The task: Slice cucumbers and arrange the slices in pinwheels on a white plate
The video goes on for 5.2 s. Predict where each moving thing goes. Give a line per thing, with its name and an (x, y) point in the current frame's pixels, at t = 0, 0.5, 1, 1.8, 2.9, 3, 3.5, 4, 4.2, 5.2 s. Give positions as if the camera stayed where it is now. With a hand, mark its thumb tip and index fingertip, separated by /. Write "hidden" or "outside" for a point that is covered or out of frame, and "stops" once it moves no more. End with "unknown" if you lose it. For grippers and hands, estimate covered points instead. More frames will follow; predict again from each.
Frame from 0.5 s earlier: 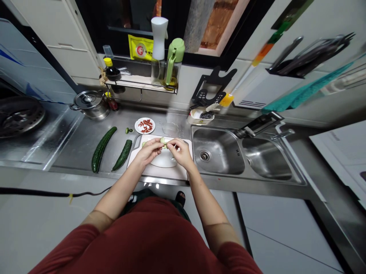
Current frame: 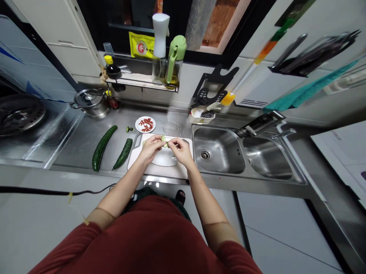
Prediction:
thin twisted cucumber slice: (165, 141) (167, 142) (170, 147) (171, 149) stops
left hand: (166, 143)/(163, 139) (168, 143)/(164, 136) (170, 147)/(169, 144) (171, 152)/(169, 150) (169, 151)/(171, 149) (169, 151)/(171, 149) (170, 151)/(171, 150) (171, 151)/(172, 150) (171, 151)/(172, 151) (173, 148)/(172, 147)

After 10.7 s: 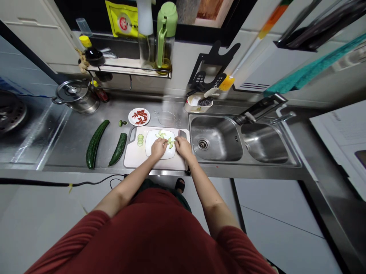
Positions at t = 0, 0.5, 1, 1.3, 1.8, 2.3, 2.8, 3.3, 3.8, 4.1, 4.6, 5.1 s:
thin twisted cucumber slice: hidden (140, 143) (140, 143) (140, 143) (140, 143) (144, 143) (155, 146) (156, 143) stops
left hand: (167, 143)/(168, 142) (146, 146)/(147, 144) (138, 147)/(136, 145) (139, 146)/(137, 144) (139, 147)/(138, 145) (144, 143)/(143, 142) (153, 145)/(152, 142) (153, 141)/(154, 140) (156, 143)/(157, 141) (155, 144)/(155, 139) (157, 144)/(155, 137) (159, 145)/(156, 138)
right hand: (176, 142)/(175, 139) (179, 148)/(177, 146) (178, 152)/(176, 151) (178, 153)/(176, 152) (178, 155)/(175, 153) (174, 153)/(171, 151) (159, 145)/(158, 142) (159, 141)/(158, 142) (158, 143)/(157, 144) (158, 144)/(156, 145) (159, 144)/(157, 145) (160, 146)/(160, 147)

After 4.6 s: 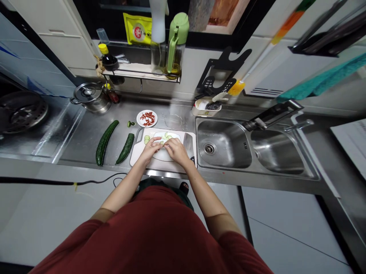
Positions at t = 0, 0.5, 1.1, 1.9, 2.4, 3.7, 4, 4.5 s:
thin twisted cucumber slice: (162, 142) (164, 143) (165, 148) (165, 154) stops
left hand: (163, 146)/(161, 139) (165, 147)/(163, 140) (166, 150)/(165, 145) (163, 154)/(165, 149) stops
right hand: (165, 146)/(163, 146) (166, 148)/(165, 148) (167, 151)/(166, 152) (167, 154)/(166, 156) (167, 155)/(166, 154) (166, 157)/(165, 155) stops

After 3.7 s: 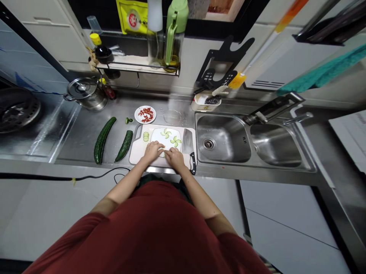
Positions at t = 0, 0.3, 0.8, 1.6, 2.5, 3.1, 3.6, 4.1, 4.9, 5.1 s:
thin twisted cucumber slice: hidden hidden hidden hidden (145, 138) (145, 138) (145, 137) (151, 139) (164, 142) (164, 142)
left hand: (163, 150)/(164, 147) (163, 150)/(164, 147) (163, 150)/(164, 147) (163, 150)/(165, 147) (162, 147)/(164, 145) (146, 140)/(142, 138) (146, 140)/(143, 139) unknown
right hand: (166, 153)/(164, 151) (165, 154)/(165, 153) (165, 154)/(165, 153) (165, 154)/(165, 153) (164, 151)/(164, 151) (171, 150)/(169, 150) (172, 152)/(170, 152) (171, 149)/(170, 148) (165, 141)/(164, 142) (166, 142)/(164, 143)

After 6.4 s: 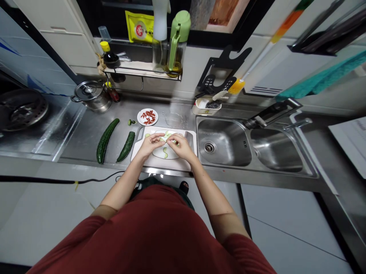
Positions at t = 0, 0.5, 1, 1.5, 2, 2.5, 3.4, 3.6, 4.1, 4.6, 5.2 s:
thin twisted cucumber slice: (165, 139) (166, 143) (166, 148) (165, 150) stops
left hand: (165, 143)/(165, 135) (165, 146)/(164, 142) (165, 151)/(164, 148) (164, 153)/(164, 152) (164, 152)/(163, 152) (164, 153)/(163, 152) (164, 155)/(166, 154) (164, 155)/(166, 154) (164, 155)/(165, 155) (164, 155)/(165, 155) (161, 154)/(165, 153)
right hand: (168, 141)/(167, 143) (167, 143)/(167, 145) (168, 148)/(167, 149) (168, 151)/(167, 152) (168, 150)/(168, 152) (167, 151)/(168, 151) (169, 150)/(169, 149) (171, 150)/(169, 150) (170, 151)/(169, 151) stops

